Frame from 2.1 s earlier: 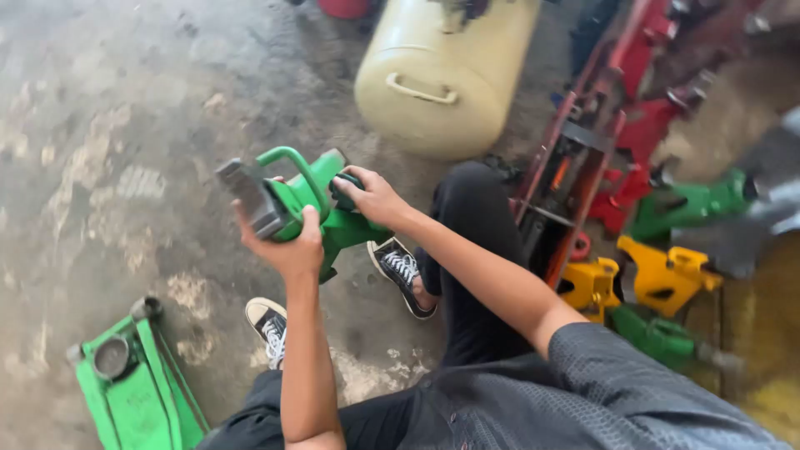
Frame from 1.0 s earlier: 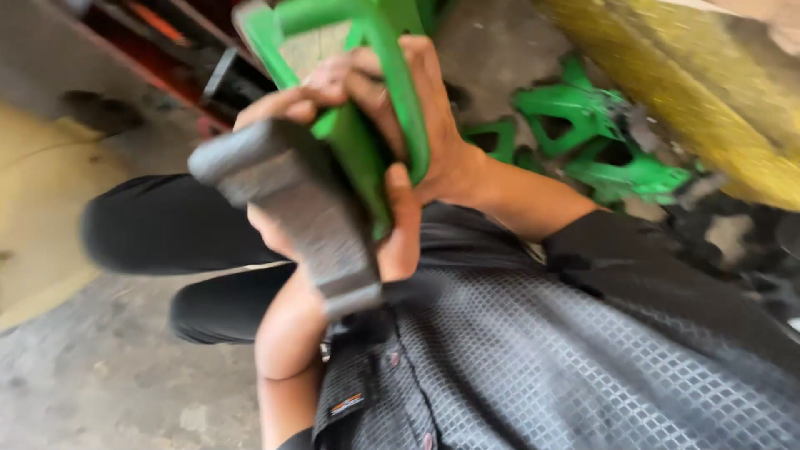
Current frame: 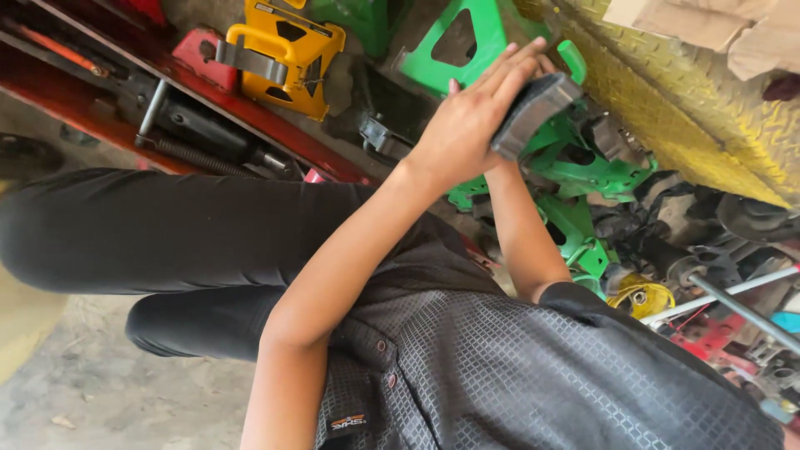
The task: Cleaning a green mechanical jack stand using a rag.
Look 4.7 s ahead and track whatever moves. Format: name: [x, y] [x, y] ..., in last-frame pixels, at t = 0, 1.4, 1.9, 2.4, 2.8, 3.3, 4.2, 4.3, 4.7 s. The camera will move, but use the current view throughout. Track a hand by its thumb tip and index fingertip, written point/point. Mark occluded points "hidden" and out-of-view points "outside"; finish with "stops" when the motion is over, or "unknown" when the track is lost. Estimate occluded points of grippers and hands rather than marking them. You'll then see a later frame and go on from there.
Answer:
green jack stand with grey saddle: [481, 63] [480, 36] [458, 39] outside stops
green jack stand base: [578, 166] [578, 166] [578, 166] [578, 166] [578, 166] outside [485, 45] [487, 52] [498, 43]
dark toothed ratchet bar with saddle: [615, 140] [615, 140] [615, 140] [615, 140] [615, 140] [574, 5] [524, 48] [521, 57] [537, 50]
teal rag: hidden hidden [464, 80] [371, 47] [286, 42] [256, 32] [295, 46] [301, 64] [283, 60]
left hand: [503, 142]/[530, 60] [478, 97]/[489, 34] [436, 97]/[420, 67] outside outside outside/[250, 0] outside/[293, 20] [275, 10]/[300, 36] [255, 11]/[282, 37]
right hand: [437, 86]/[501, 46] [437, 63]/[457, 49] [448, 71]/[468, 56] [367, 96]/[369, 4] [438, 53]/[449, 49] outside/[540, 17] [479, 49]/[504, 33] [477, 56]/[507, 38] [485, 56]/[524, 18]

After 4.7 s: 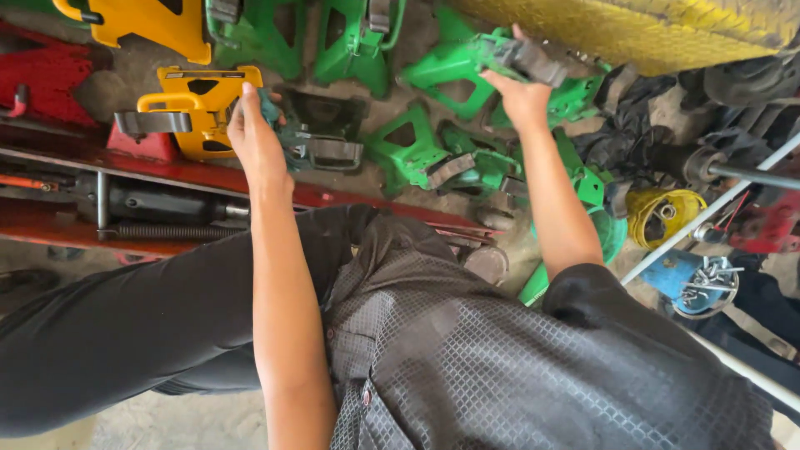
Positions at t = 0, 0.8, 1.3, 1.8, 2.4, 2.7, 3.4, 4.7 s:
green jack stand base: [460, 67] [462, 301] outside outside outside outside [339, 440] outside
dark toothed ratchet bar with saddle: [531, 60] [643, 311] outside outside outside outside outside hidden
teal rag: [278, 122] [347, 213] [183, 383] outside hidden hidden [360, 419] outside
left hand: [246, 87]/[274, 103] [343, 212]/[361, 206] [146, 387]/[179, 356] outside outside outside [344, 427]/[360, 410] outside
right hand: [482, 76]/[516, 31] [544, 364]/[573, 332] outside outside outside outside outside outside

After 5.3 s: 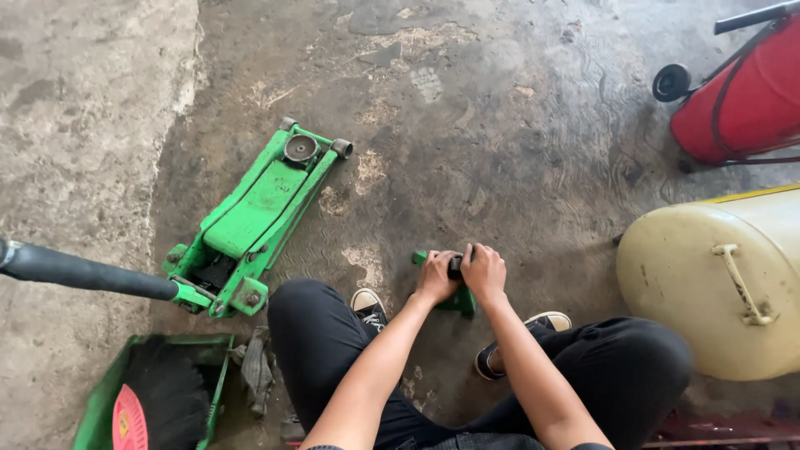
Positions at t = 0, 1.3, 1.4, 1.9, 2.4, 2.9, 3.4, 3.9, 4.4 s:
dark toothed ratchet bar with saddle: [456, 265] [459, 258] [459, 257] [461, 255] [467, 263] [479, 241] [444, 225] stops
teal rag: [471, 254] [470, 241] [475, 237] [479, 238] [482, 244] [513, 216] [505, 208] [465, 236] [460, 237]
left hand: [461, 273]/[460, 254] [470, 267]/[468, 254] [473, 268]/[469, 253] [475, 266]/[469, 252] [480, 273]/[473, 261] [495, 259]/[489, 229] [449, 202]/[447, 202] [444, 210]/[438, 215] [443, 212]/[437, 217]
right hand: [468, 244]/[473, 252] [466, 239]/[467, 232] [467, 235]/[477, 232] [465, 234]/[500, 230] [468, 245]/[495, 244] [495, 211]/[507, 218] [516, 189]/[499, 209] [466, 223]/[453, 237] [457, 226]/[457, 254]

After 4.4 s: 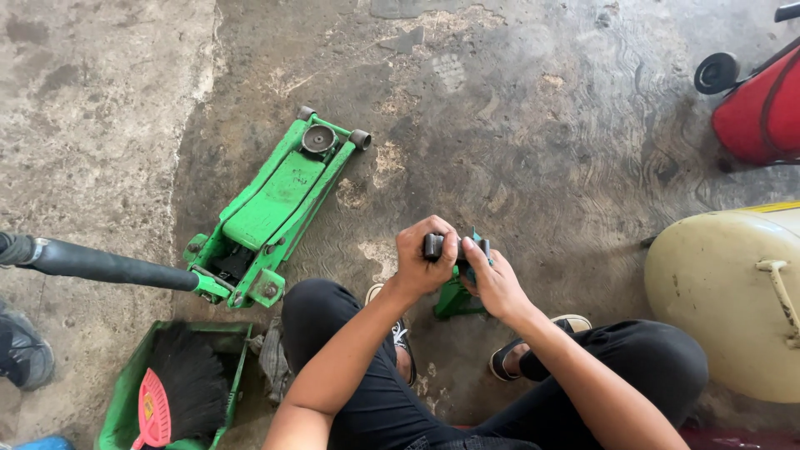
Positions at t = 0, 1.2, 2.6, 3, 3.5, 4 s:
dark toothed ratchet bar with saddle: [454, 250] [443, 252] [441, 253] [435, 257] [417, 255] [410, 269]
teal rag: [472, 254] [490, 255] [487, 252] [470, 267] [437, 262] [435, 262]
left hand: [454, 233]/[449, 238] [449, 234]/[444, 240] [438, 234]/[436, 241] [417, 234]/[422, 245] [374, 205]/[393, 215] [363, 203]/[386, 219]
right hand: [470, 243]/[468, 272] [469, 251]/[478, 277] [469, 254]/[474, 275] [452, 268]/[458, 280] [413, 280]/[438, 249] [417, 280]/[424, 277]

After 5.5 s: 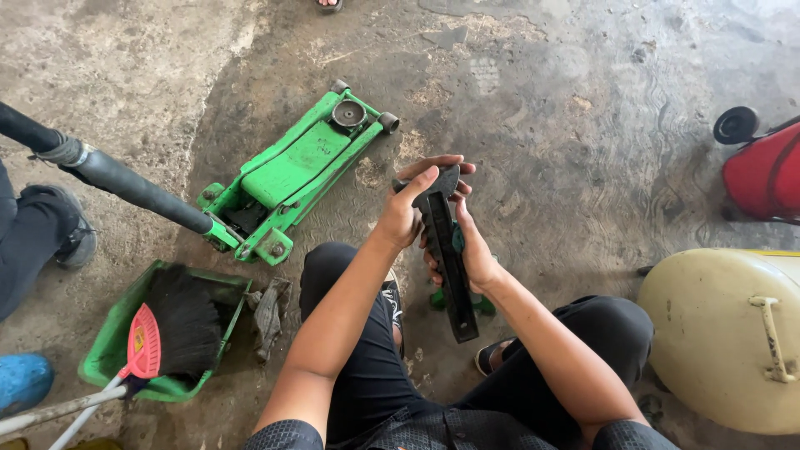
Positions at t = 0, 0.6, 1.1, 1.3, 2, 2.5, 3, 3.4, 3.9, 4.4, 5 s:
dark toothed ratchet bar with saddle: [444, 247] [448, 237] [433, 233] [432, 233] [450, 229] [423, 220] [432, 232] [411, 214] [434, 221] [379, 204] [390, 205]
teal rag: [458, 239] [466, 236] [452, 240] [451, 242] [446, 233] [441, 226] [436, 230] [431, 234] [443, 232] [438, 242] [454, 251]
left hand: [431, 170]/[458, 160] [453, 209]/[472, 194] [424, 202]/[442, 186] [424, 200]/[440, 186] [451, 216]/[466, 199] [401, 197]/[420, 175] [419, 210]/[437, 191] [387, 193]/[404, 171] [423, 199]/[441, 179] [307, 166]/[314, 138] [310, 137]/[328, 110]
right hand: [466, 202]/[424, 245] [494, 205]/[458, 194] [454, 231]/[445, 220] [454, 230]/[445, 219] [470, 216]/[460, 204] [449, 215]/[438, 201] [447, 215]/[437, 203] [436, 215]/[423, 204] [457, 203]/[448, 176] [438, 222]/[426, 219] [459, 223]/[436, 227]

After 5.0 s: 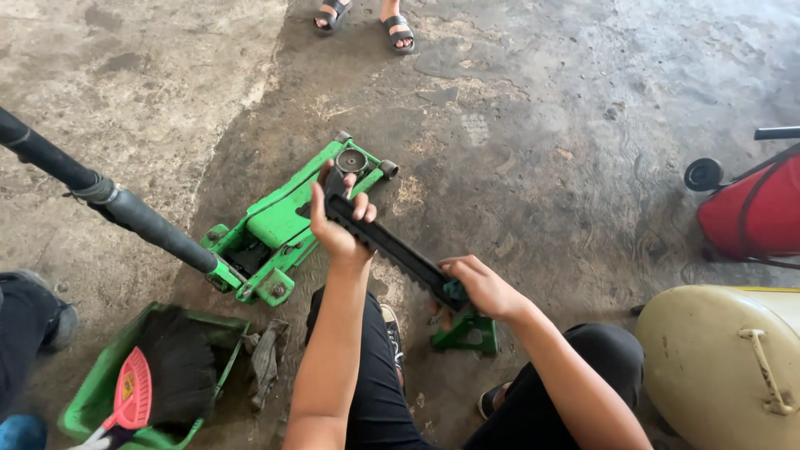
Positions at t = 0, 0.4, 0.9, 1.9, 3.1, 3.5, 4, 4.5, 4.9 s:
dark toothed ratchet bar with saddle: [390, 247] [387, 250] [398, 245] [383, 255] [339, 280] [354, 284] [390, 324] [393, 308] [409, 296]
teal rag: [452, 290] [571, 243] [692, 194] [402, 269] [404, 311] [407, 315] [430, 347] [433, 336] [453, 331]
left hand: [316, 186]/[331, 162] [297, 197]/[320, 178] [304, 200]/[327, 184] [291, 210]/[320, 175] [275, 248]/[294, 248] [301, 253]/[316, 253] [358, 280]/[338, 265] [362, 291]/[328, 252] [331, 246]/[309, 208]
right hand: [455, 263]/[433, 268] [548, 234]/[539, 209] [676, 176]/[666, 102] [380, 236]/[373, 255] [380, 333]/[381, 268] [397, 332]/[384, 267] [414, 366]/[391, 336] [421, 355]/[394, 307] [436, 349]/[415, 297]

